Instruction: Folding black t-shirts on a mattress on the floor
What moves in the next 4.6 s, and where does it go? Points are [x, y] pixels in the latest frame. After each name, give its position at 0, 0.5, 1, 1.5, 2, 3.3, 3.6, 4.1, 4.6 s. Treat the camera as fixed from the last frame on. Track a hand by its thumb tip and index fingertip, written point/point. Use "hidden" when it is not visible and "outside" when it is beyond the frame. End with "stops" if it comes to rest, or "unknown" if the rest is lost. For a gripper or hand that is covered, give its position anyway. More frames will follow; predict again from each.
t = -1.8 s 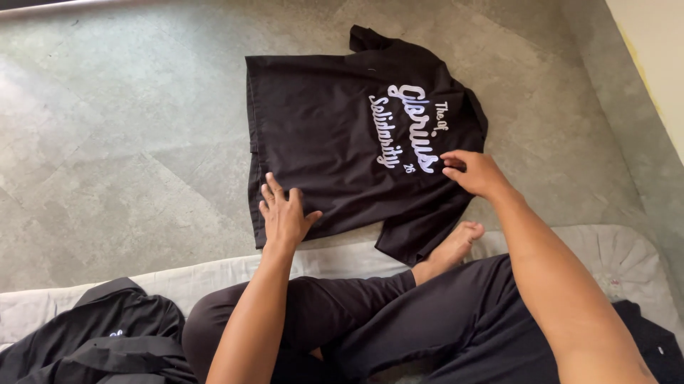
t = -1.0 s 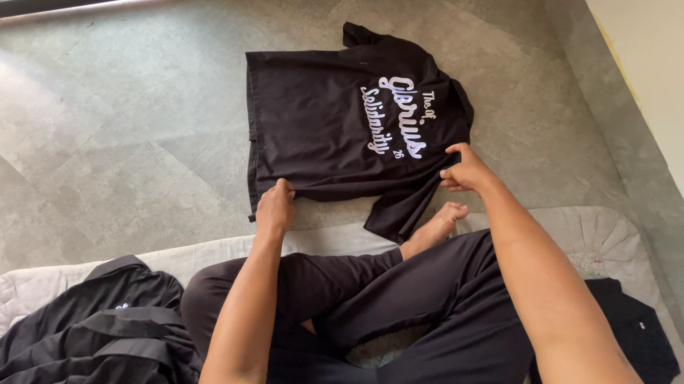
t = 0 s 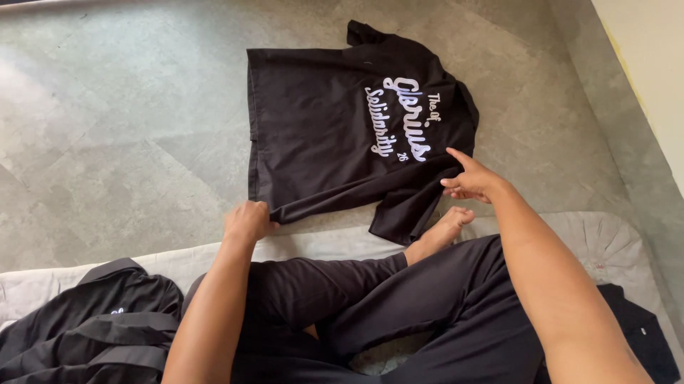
black shirt with white "Glorius Solidarity" lettering: [361, 128] [361, 127] [365, 123] [365, 120] [366, 125] [365, 125] [366, 110] [367, 138] [368, 137]
left hand: [273, 225]/[262, 216] [272, 215]/[273, 211] [262, 197]/[262, 193] [257, 195]/[256, 187] [271, 225]/[253, 215] [266, 189]/[258, 194] [242, 171]/[244, 179] [269, 227]/[241, 209] [286, 183]/[273, 166]
right hand: [441, 183]/[449, 149] [442, 177]/[453, 150] [486, 168]/[477, 160] [475, 163]/[475, 157] [478, 157]/[479, 167] [463, 174]/[458, 166] [490, 150]/[483, 135] [477, 182]/[465, 183] [466, 162]/[489, 142]

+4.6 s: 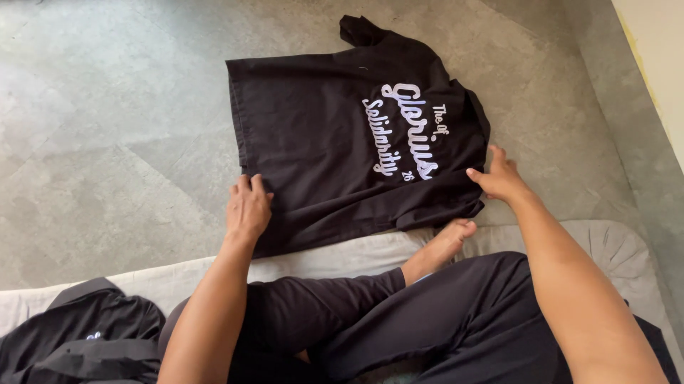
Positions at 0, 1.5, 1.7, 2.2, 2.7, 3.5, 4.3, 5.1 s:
left hand: [272, 195]/[257, 177] [232, 169]/[225, 151] [243, 175]/[235, 151] [271, 175]/[258, 173] [296, 258]/[296, 237] [278, 215]/[272, 207] [257, 236]/[260, 223] [248, 252]/[251, 242]
right hand: [467, 172]/[491, 149] [468, 158]/[476, 153] [467, 158]/[483, 153] [454, 183]/[455, 181] [451, 213]/[452, 198] [457, 196]/[458, 180] [472, 208]/[455, 203] [469, 213]/[456, 194]

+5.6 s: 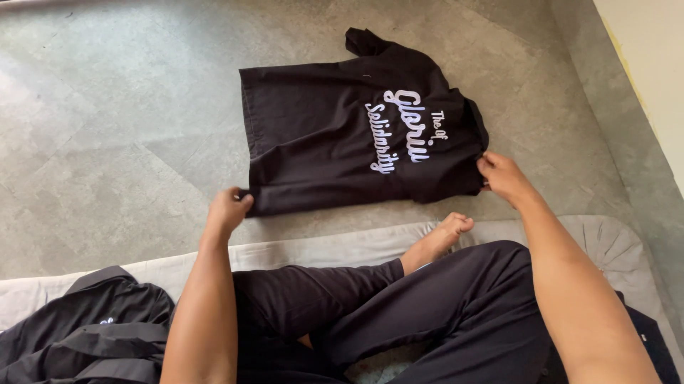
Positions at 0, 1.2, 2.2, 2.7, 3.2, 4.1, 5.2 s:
black shirt with white "Glorius Solidarity" lettering: [362, 132] [363, 144] [365, 136] [358, 142] [357, 140] [349, 137] [346, 135]
left hand: [251, 195]/[245, 194] [289, 183]/[281, 166] [343, 222]/[341, 192] [328, 231]/[336, 206] [330, 233]/[338, 208] [329, 225]/[336, 221] [335, 220]/[342, 223]
right hand: [477, 163]/[472, 161] [462, 164]/[457, 149] [423, 155]/[441, 130] [377, 176]/[370, 153] [357, 146]/[358, 126] [261, 116]/[258, 95] [263, 66]/[262, 62]

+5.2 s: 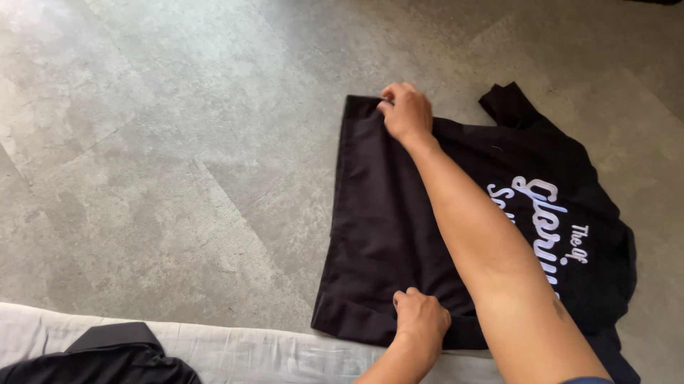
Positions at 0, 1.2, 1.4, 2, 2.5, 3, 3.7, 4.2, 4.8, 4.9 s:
black shirt with white "Glorius Solidarity" lettering: [476, 227] [504, 250] [501, 249] [500, 241] [494, 230] [493, 228] [482, 228] stops
left hand: [429, 325]/[433, 327] [360, 315]/[353, 304] [341, 294]/[334, 280] [329, 267]/[326, 255] [325, 249]/[319, 242] [334, 256]/[317, 243] [312, 271]/[304, 261] [326, 265]/[314, 255] [320, 245]/[313, 239] [321, 247]/[313, 239]
right hand: [384, 104]/[384, 98] [642, 343]/[607, 316] [641, 324]/[616, 299] [637, 327]/[618, 309] [629, 294]/[613, 282] [631, 292]/[633, 269] [615, 323]/[617, 311] [623, 327]/[607, 309] [618, 297]/[615, 287] [612, 304]/[611, 289]

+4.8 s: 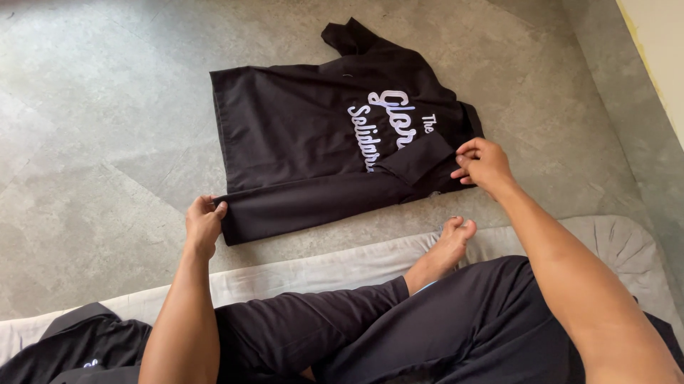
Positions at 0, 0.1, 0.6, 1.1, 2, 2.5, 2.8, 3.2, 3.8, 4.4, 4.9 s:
left hand: [225, 201]/[220, 200] [227, 203]/[220, 200] [227, 201]/[224, 196] [332, 221]/[330, 192] [433, 237]/[419, 196] [431, 238]/[416, 195] [390, 239]/[381, 198] [259, 204]/[251, 187] [253, 197]/[242, 186] [310, 206]/[286, 176] [253, 201]/[233, 185]
right hand: [459, 159]/[458, 153] [455, 166]/[455, 156] [451, 157]/[455, 147] [480, 184]/[478, 173] [466, 188]/[470, 181] [466, 186]/[470, 186] [467, 189]/[471, 187] [469, 188]/[473, 182] [475, 178]/[474, 177] [443, 183]/[457, 157] [449, 183]/[459, 152]

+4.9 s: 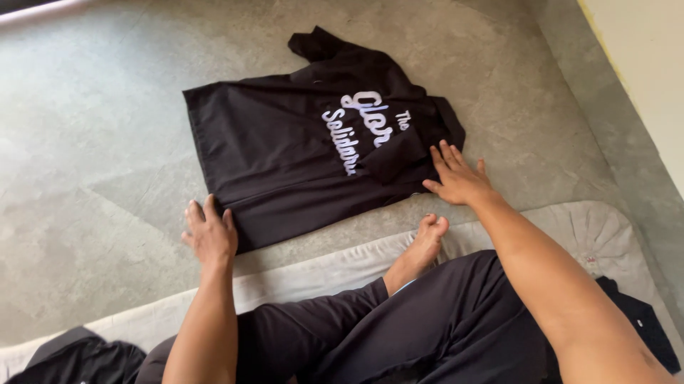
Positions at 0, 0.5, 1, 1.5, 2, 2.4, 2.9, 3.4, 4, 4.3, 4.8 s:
left hand: [233, 212]/[212, 198] [237, 221]/[215, 215] [223, 243]/[219, 240] [322, 213]/[320, 207] [379, 175]/[369, 179] [385, 192]/[367, 181] [383, 196]/[362, 180] [378, 183]/[360, 179] [375, 187]/[355, 177] [400, 195]/[385, 174] [397, 206]/[377, 172]
right hand: [425, 180]/[434, 149] [429, 174]/[442, 146] [427, 181]/[439, 152] [428, 169]/[431, 159] [423, 160]/[430, 162] [425, 166]/[426, 165] [424, 159]/[429, 153] [430, 171]/[439, 155] [435, 174]/[444, 144] [422, 168]/[422, 144] [386, 209]/[381, 175]

